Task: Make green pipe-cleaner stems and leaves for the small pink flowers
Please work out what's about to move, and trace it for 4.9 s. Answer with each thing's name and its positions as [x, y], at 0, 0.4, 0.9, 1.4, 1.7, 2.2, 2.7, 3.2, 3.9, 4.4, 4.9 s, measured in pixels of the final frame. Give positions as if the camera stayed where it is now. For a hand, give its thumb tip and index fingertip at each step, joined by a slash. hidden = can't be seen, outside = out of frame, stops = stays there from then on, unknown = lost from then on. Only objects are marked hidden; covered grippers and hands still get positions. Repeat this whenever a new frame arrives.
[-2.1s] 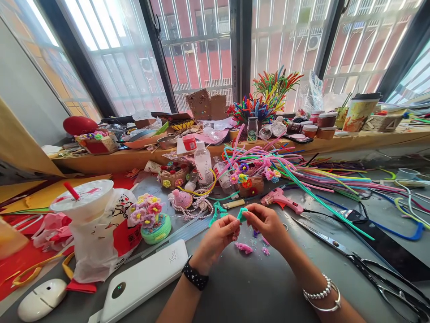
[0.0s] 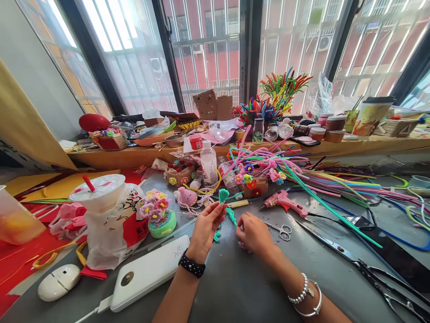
green pipe-cleaner leaf: [223, 196] [216, 196] [226, 202] [233, 207] [235, 204] [234, 207] [235, 207] [233, 205] [243, 210] [240, 209] [247, 214]
green pipe-cleaner leaf: [231, 215] [238, 196] [235, 200] [251, 211] [241, 199] [248, 206] [250, 209] [249, 219] [253, 205] [249, 207] [251, 209]
left hand: [223, 207]/[220, 204] [224, 206]/[220, 205] [235, 211]/[237, 208] [245, 218]/[245, 215] [234, 213]/[235, 213] [238, 215]/[237, 214] [241, 216]/[237, 217] [241, 217]/[241, 215] [245, 221]/[248, 220] [245, 218]/[250, 219] [247, 222]/[252, 231]
right hand: [243, 226]/[240, 228] [250, 214]/[247, 215] [240, 222]/[238, 222] [246, 210]/[244, 212] [258, 199]/[253, 197] [250, 208]/[247, 206] [247, 210]/[246, 210] [250, 224]/[242, 219] [250, 211]/[246, 214] [246, 212]/[242, 217] [249, 210]/[247, 213]

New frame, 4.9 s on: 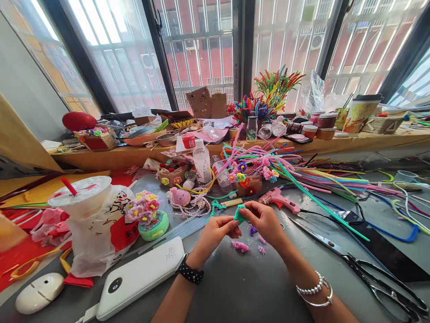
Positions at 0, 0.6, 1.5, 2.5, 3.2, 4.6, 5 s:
green pipe-cleaner leaf: [239, 214] [240, 213] [219, 205] [215, 208] hidden hidden hidden
green pipe-cleaner leaf: [241, 210] [242, 210] [226, 202] [220, 208] hidden hidden hidden
long green pipe cleaner: [319, 204] [319, 204] [319, 204] [319, 204] [319, 204] [311, 197] [310, 195]
left hand: [240, 222]/[245, 230] [236, 224]/[239, 226] [221, 212]/[220, 215] [207, 214]/[212, 216] [213, 211]/[211, 215] [209, 213]/[211, 204] [214, 216]/[215, 206]
right hand: [241, 210]/[239, 213] [242, 207]/[240, 211] [251, 201]/[248, 207] [269, 198]/[256, 211] [253, 205]/[242, 221] [297, 190]/[295, 192] [309, 198]/[310, 200]

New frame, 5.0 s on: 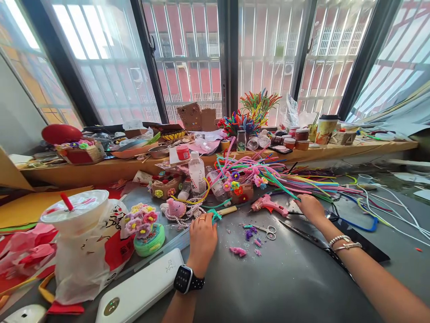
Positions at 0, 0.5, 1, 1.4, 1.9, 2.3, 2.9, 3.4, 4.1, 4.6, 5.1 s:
long green pipe cleaner: [296, 197] [356, 174] [208, 212] [203, 207] [232, 218] [243, 209] [243, 204] [261, 183] [256, 204] [259, 210] [238, 218]
long green pipe cleaner: hidden [313, 160] [197, 211] [206, 207] [237, 216] [233, 210] [231, 208] [222, 200] [223, 206] [229, 205] [229, 205]
left hand: [212, 223]/[213, 213] [226, 219]/[225, 211] [218, 213]/[224, 216] [199, 208]/[205, 209] [231, 219]/[235, 216] [220, 214]/[220, 211] [214, 211]/[215, 212] [201, 210]/[204, 208] [211, 208]/[212, 203] [223, 214]/[223, 213] [224, 216]/[222, 208]
right hand: [295, 200]/[296, 202] [312, 185]/[301, 191] [245, 219]/[244, 226] [265, 199]/[263, 196] [251, 208]/[245, 211] [257, 203]/[250, 206] [267, 199]/[262, 202] [297, 194]/[292, 196] [285, 194]/[283, 199] [273, 196]/[267, 196] [245, 217]/[239, 222]

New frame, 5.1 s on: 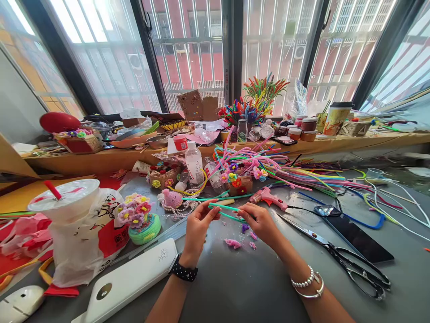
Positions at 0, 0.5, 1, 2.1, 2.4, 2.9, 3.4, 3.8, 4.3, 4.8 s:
long green pipe cleaner: [230, 213] [228, 213] [229, 213] [230, 206] [234, 201] [230, 201] [230, 204] [228, 204] [229, 218] [228, 210]
left hand: [218, 209]/[216, 201] [217, 209]/[216, 202] [217, 210]/[217, 208] [212, 206]/[209, 208] [215, 208]/[213, 209] [210, 205]/[209, 204] [211, 207]/[210, 206] [209, 206]/[208, 205] [228, 216]/[228, 218] [215, 210]/[218, 211]
right hand: [240, 211]/[234, 215] [240, 214]/[235, 218] [240, 214]/[238, 220] [251, 202]/[246, 201] [260, 196]/[258, 190] [252, 202]/[248, 194] [249, 207]/[245, 197] [250, 204]/[248, 204] [232, 219]/[229, 215] [242, 209]/[238, 210]

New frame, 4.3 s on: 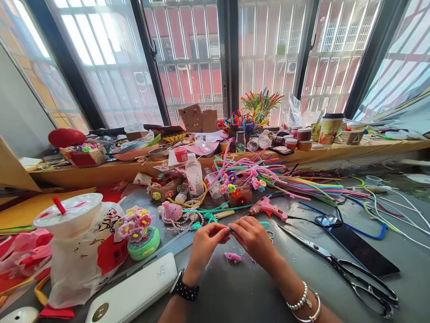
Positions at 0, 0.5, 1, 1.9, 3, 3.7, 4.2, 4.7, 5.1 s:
long green pipe cleaner: [229, 231] [228, 223] [232, 225] [238, 213] [220, 200] [223, 201] [244, 216] [249, 218] [246, 220]
large black-handled scissors: [332, 259] [332, 259] [332, 259] [332, 259] hidden [247, 230] [261, 220] [263, 215] [262, 220]
left hand: [228, 229]/[228, 231] [216, 223]/[218, 223] [215, 229]/[222, 227] [217, 227]/[221, 224] [225, 224]/[223, 228] [224, 224]/[223, 228] [231, 237]/[232, 241] stops
right hand: [233, 231]/[230, 227] [243, 221]/[239, 223] [244, 221]/[240, 223] [326, 240]/[324, 238] unknown

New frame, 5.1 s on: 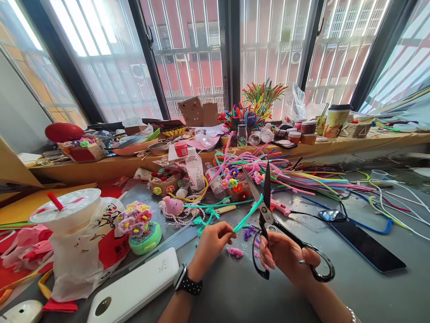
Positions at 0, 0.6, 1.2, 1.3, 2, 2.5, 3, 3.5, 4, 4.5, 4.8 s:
long green pipe cleaner: [248, 215] [250, 223] [231, 205] [232, 209] [228, 215] [228, 214] [232, 219] [228, 220] [236, 228] stops
long green pipe cleaner: [222, 205] [222, 205] [222, 205] [222, 205] [222, 205] [222, 205] [220, 207] [215, 207] [233, 209] [252, 244] [230, 224]
large black-handled scissors: [267, 217] [267, 213] [303, 235] [304, 235] [316, 242] [320, 248] stops
left hand: [233, 233]/[235, 238] [230, 234]/[234, 238] [211, 222]/[215, 219] [210, 222]/[214, 219] [205, 220]/[209, 218] [205, 219]/[209, 218] [208, 221]/[214, 219] [205, 223]/[211, 224] [218, 217]/[218, 213] [229, 221]/[231, 223] [227, 219]/[227, 221]
right hand: [303, 253]/[264, 250] [282, 240]/[278, 251] [305, 247]/[305, 247] [323, 256]/[317, 251] [336, 256]/[330, 252] [286, 213]/[286, 215] [238, 206]/[235, 201] [248, 200]/[248, 200] [264, 209]/[262, 207] [263, 209]/[261, 205] [248, 222]/[242, 221]

